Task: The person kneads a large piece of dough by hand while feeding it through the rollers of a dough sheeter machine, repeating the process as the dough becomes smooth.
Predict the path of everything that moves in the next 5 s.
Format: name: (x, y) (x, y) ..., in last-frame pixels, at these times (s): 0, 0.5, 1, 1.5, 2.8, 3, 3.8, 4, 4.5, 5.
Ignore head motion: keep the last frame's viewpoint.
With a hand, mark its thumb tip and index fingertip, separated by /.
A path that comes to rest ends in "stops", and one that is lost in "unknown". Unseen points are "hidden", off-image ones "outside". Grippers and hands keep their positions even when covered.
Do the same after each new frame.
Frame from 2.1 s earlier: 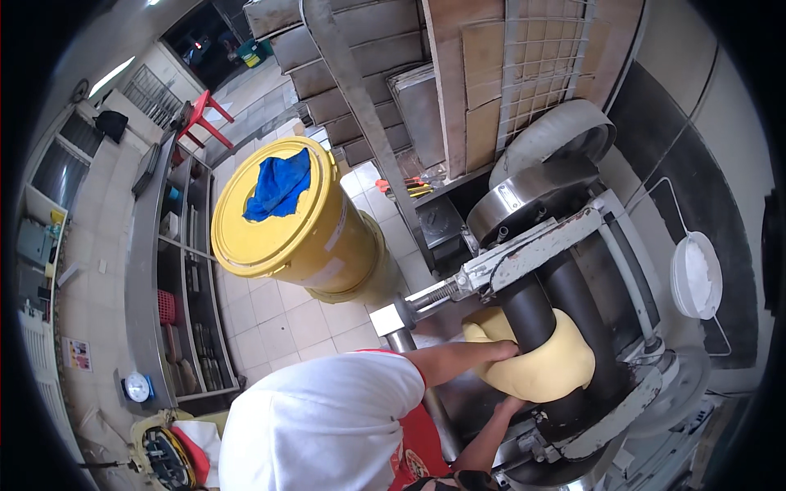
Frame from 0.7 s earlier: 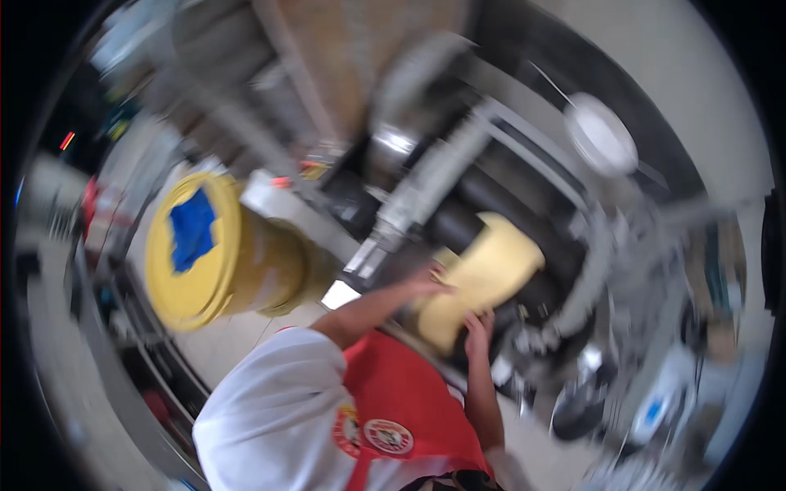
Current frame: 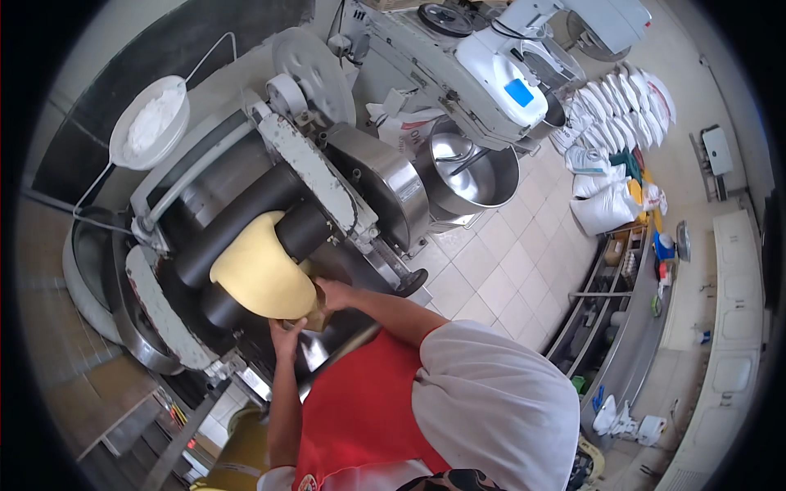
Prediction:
large pale yellow dough: (264, 273) (279, 279) (269, 258) (300, 298) (257, 271) (262, 262) (274, 266) (264, 266) (261, 276) (235, 266)
left hand: (307, 321)/(281, 307) (308, 301)/(296, 287) (295, 296)/(281, 286) (292, 299)/(279, 288) (290, 302)/(263, 301) (297, 299)/(276, 286) (298, 302)/(285, 288) (280, 295)/(276, 283) (277, 311)/(265, 296) (239, 309)/(238, 309)
right hand: (321, 317)/(311, 282) (301, 303)/(299, 298) (297, 298)/(293, 271) (308, 290)/(303, 275) (223, 249)/(222, 243) (293, 269)/(299, 260) (304, 285)/(300, 271) (300, 269)/(297, 260) (290, 269)/(299, 258) (245, 277)/(241, 268)

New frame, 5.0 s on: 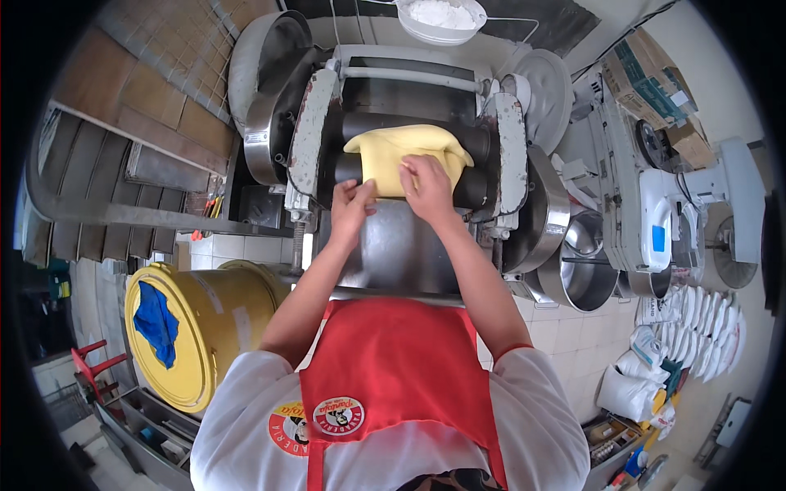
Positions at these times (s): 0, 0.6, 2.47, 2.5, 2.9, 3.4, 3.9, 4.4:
large pale yellow dough: (403, 156) (397, 153) (412, 205) (409, 205) (403, 199) (380, 176) (398, 196) (400, 182)
left hand: (369, 186)/(361, 187) (370, 188)/(394, 183) (377, 187)/(377, 187) (376, 187)/(376, 186) (367, 203)/(362, 199) (357, 186)/(360, 184) (339, 179)/(359, 177) (373, 208)/(348, 187)
right hand: (407, 169)/(412, 161) (409, 170)/(413, 165) (413, 259)/(426, 251) (415, 258)/(432, 250) (414, 230)/(420, 211) (402, 226)/(405, 220) (422, 194)/(436, 197) (429, 197)/(470, 185)

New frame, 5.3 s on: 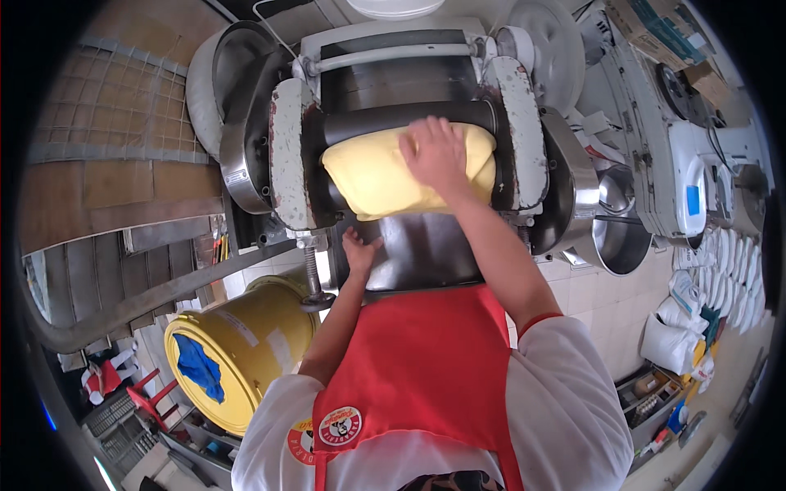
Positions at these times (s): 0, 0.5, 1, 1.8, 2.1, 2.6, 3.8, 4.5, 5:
large pale yellow dough: (399, 171) (403, 169) (404, 173) (392, 177) (385, 175) (377, 177) (383, 185) (386, 171) (410, 192)
left hand: (381, 239)/(353, 228) (374, 235)/(349, 230) (345, 211)/(349, 200) (397, 186)/(394, 179) (394, 188)/(388, 179) (357, 203)/(346, 202) (368, 198)/(382, 195) (386, 240)/(372, 219) (397, 275)/(398, 252)
right hand: (399, 138)/(410, 133) (397, 181)/(402, 159) (426, 223)/(441, 201) (435, 194)/(434, 191) (422, 193)/(415, 196) (473, 196)/(471, 194) (432, 209)/(425, 210) (421, 245)/(442, 218) (407, 282)/(405, 269)

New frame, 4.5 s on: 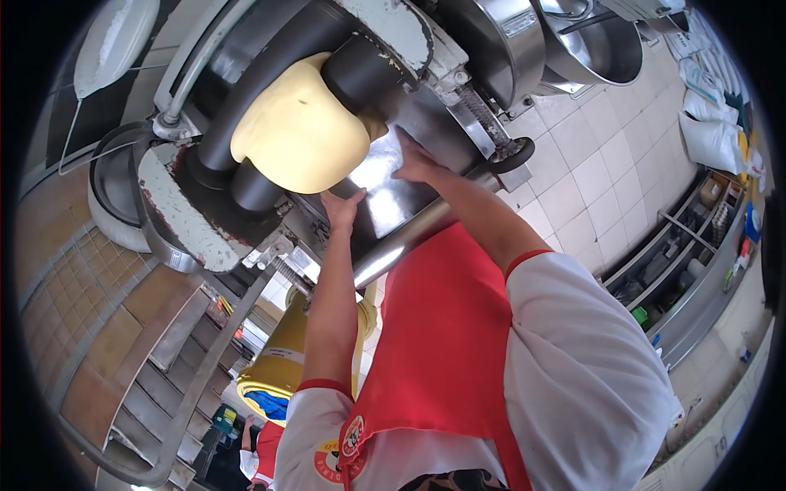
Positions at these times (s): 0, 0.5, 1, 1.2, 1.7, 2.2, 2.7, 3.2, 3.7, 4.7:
large pale yellow dough: (305, 130) (313, 146) (313, 129) (316, 124) (315, 133) (311, 113) (371, 163) (383, 167) (367, 164) (277, 144)
left hand: (355, 189)/(329, 179) (361, 234)/(355, 204) (365, 189)/(331, 173) (368, 184)/(324, 166) (374, 177)/(357, 154) (357, 172)/(348, 163) (336, 143)/(327, 136) (389, 211)/(380, 199) (375, 211)/(365, 205) (343, 203)/(341, 199)
right hand: (389, 172)/(391, 130) (374, 235)/(370, 219) (376, 171)/(367, 130) (371, 160)/(366, 118) (361, 174)/(361, 147) (352, 160)/(351, 142) (351, 137)/(351, 123) (407, 108)/(417, 104) (416, 149)/(415, 146) (305, 175)/(287, 147)

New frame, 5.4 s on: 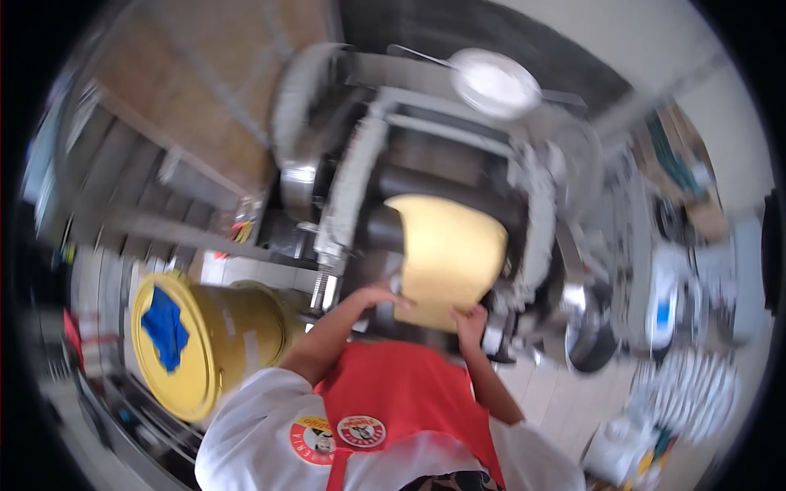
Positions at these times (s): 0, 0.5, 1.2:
large pale yellow dough: (446, 255) (428, 257) (434, 232)
left hand: (403, 308)/(400, 272) (403, 271)/(394, 254) (386, 250)/(388, 259)
right hand: (448, 306)/(460, 297) (452, 267)/(447, 260) (453, 246)/(458, 245)

